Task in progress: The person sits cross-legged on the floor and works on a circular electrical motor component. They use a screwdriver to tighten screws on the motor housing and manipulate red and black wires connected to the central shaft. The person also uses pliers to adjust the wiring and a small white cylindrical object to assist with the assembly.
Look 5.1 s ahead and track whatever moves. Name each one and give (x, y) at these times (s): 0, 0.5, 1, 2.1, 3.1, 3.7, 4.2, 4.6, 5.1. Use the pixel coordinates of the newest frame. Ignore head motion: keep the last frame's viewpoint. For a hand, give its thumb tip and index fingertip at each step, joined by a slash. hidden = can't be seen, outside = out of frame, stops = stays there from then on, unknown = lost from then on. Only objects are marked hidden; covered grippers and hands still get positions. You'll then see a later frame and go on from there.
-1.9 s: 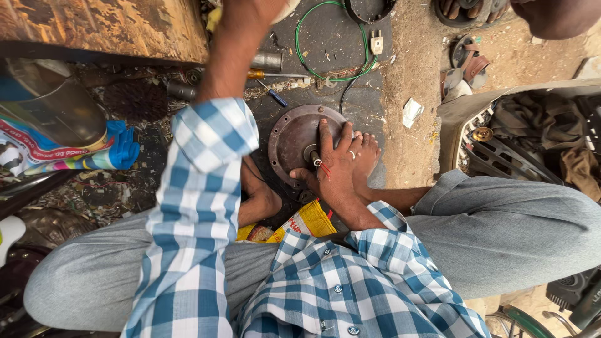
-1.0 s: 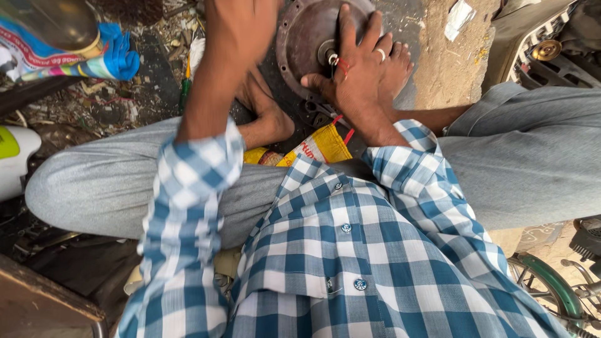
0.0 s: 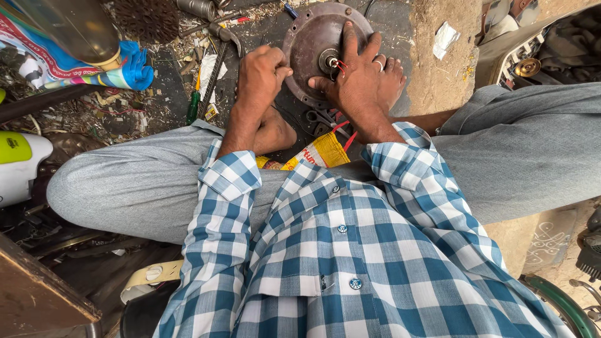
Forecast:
right hand: (312, 88)/(352, 24) (312, 89)/(351, 23) (313, 88)/(350, 22) (314, 88)/(351, 23) (313, 88)/(351, 23) (313, 88)/(350, 26) (312, 87)/(350, 26) (312, 87)/(349, 25) (323, 72)/(325, 45)

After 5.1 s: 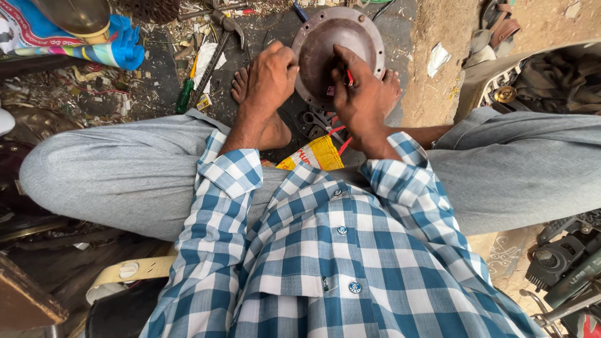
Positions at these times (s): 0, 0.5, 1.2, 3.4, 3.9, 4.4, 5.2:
round metal motor housing: (338, 56) (339, 59) (334, 65) (352, 66) (345, 66) (338, 62) (342, 68)
green-handled screwdriver: (190, 81) (190, 81) (190, 81) hidden hidden (382, 6) (389, 17)
left hand: (295, 66)/(292, 64) (298, 68)/(291, 65) (283, 55)/(284, 54) (375, 14)/outside (369, 12)/(368, 5) (359, 79)/(336, 7) (357, 63)/(356, 24)
right hand: (333, 74)/(340, 47) (332, 71)/(347, 49) (333, 67)/(339, 50) (402, 19)/(403, 4) unknown

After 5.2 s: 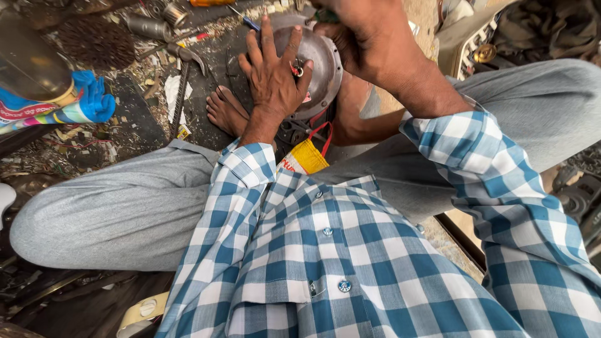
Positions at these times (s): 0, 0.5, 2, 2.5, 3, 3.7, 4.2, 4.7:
green-handled screwdriver: (324, 16) hidden (381, 77) (378, 75) (382, 70) (387, 67) (361, 68) (349, 64)
left hand: (309, 64)/(298, 30) (310, 62)/(277, 30) (311, 63)/(278, 39) (312, 63)/(277, 39) (311, 63)/(277, 39) (311, 62)/(278, 40) (313, 61)/(277, 34) (312, 58)/(278, 31)
right hand: (325, 25)/(318, 4) outside (374, 72)/(403, 47) (374, 67)/(406, 42) (384, 58)/(416, 37) (400, 53)/(433, 33) (360, 64)/(378, 40) (350, 59)/(360, 34)

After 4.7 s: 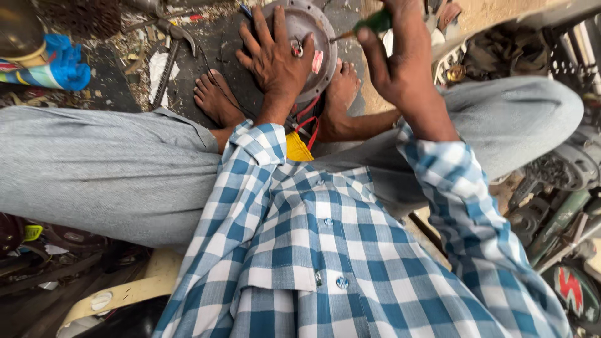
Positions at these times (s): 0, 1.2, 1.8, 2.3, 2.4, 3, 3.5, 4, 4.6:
round metal motor housing: (294, 51) (289, 61) (284, 55) (286, 57) (286, 56) (287, 56) (290, 62) (286, 61) (290, 64)
green-handled screwdriver: (364, 28) (370, 50) (369, 82) (369, 78) (368, 78) (360, 76) (374, 82) (368, 71) (388, 75)
left hand: (310, 37)/(278, 3) (309, 56)/(288, 14) (303, 41)/(279, 2) (302, 40)/(282, 9) (302, 41)/(282, 8) (306, 43)/(283, 11) (307, 57)/(287, 15) (305, 53)/(284, 11) (306, 55)/(287, 15)
right hand: (364, 24)/outside (379, 49)/(380, 51) (376, 93)/(377, 82) (375, 89)/(375, 76) (374, 90)/(375, 77) (367, 88)/(373, 76) (379, 91)/(386, 88) (383, 83)/(379, 66) (397, 84)/(391, 75)

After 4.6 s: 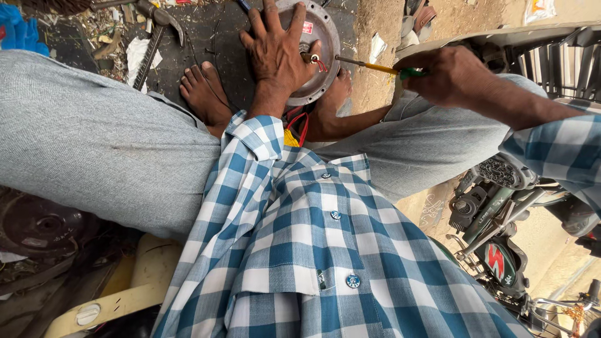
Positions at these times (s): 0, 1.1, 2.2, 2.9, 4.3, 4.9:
round metal motor housing: (297, 54) (288, 50) (291, 41) (299, 29) (293, 28) (303, 32)
green-handled screwdriver: (394, 71) (384, 57) (334, 15) outside stops
claw hammer: (150, 52) (150, 52) (150, 52) (162, 27) (294, 50) (258, 7)
left hand: (313, 47)/(298, 4) (311, 40)/outside (308, 47)/(309, 34) (164, 57)/(146, 40) (275, 60)/(278, 25) (250, 29)/(239, 1)
right hand: (404, 80)/(397, 71) (388, 59)/(391, 74) (335, 38)/(339, 33) (310, 51)/(322, 10) (318, 9)/(319, 26) outside/(284, 23)

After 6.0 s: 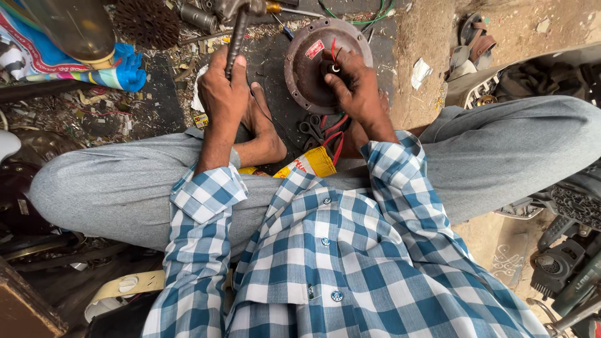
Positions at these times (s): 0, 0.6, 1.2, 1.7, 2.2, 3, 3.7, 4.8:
round metal motor housing: (328, 66) (327, 59) (321, 53) (326, 66) (319, 77) (307, 80) stops
green-handled screwdriver: (370, 36) (370, 36) (370, 36) (370, 36) (370, 36) (383, 69) hidden (349, 71)
claw hammer: (233, 54) (275, 90) (291, 109) (203, 95) (202, 87) (199, 74) stops
left hand: (242, 57)/(233, 45) (287, 82)/(278, 58) (293, 105)/(292, 80) (214, 97)/(209, 95) (250, 52)/(238, 32) (347, 61)/(366, 39) (349, 51)/(352, 53) (320, 81)/(296, 33)
right hand: (329, 78)/(328, 51) (329, 93)/(354, 23) (340, 91)/(359, 21) (317, 57)/(349, 13) (364, 55)/(361, 47) (391, 76)/(395, 70) (372, 45)/(374, 29) (374, 89)/(390, 89)

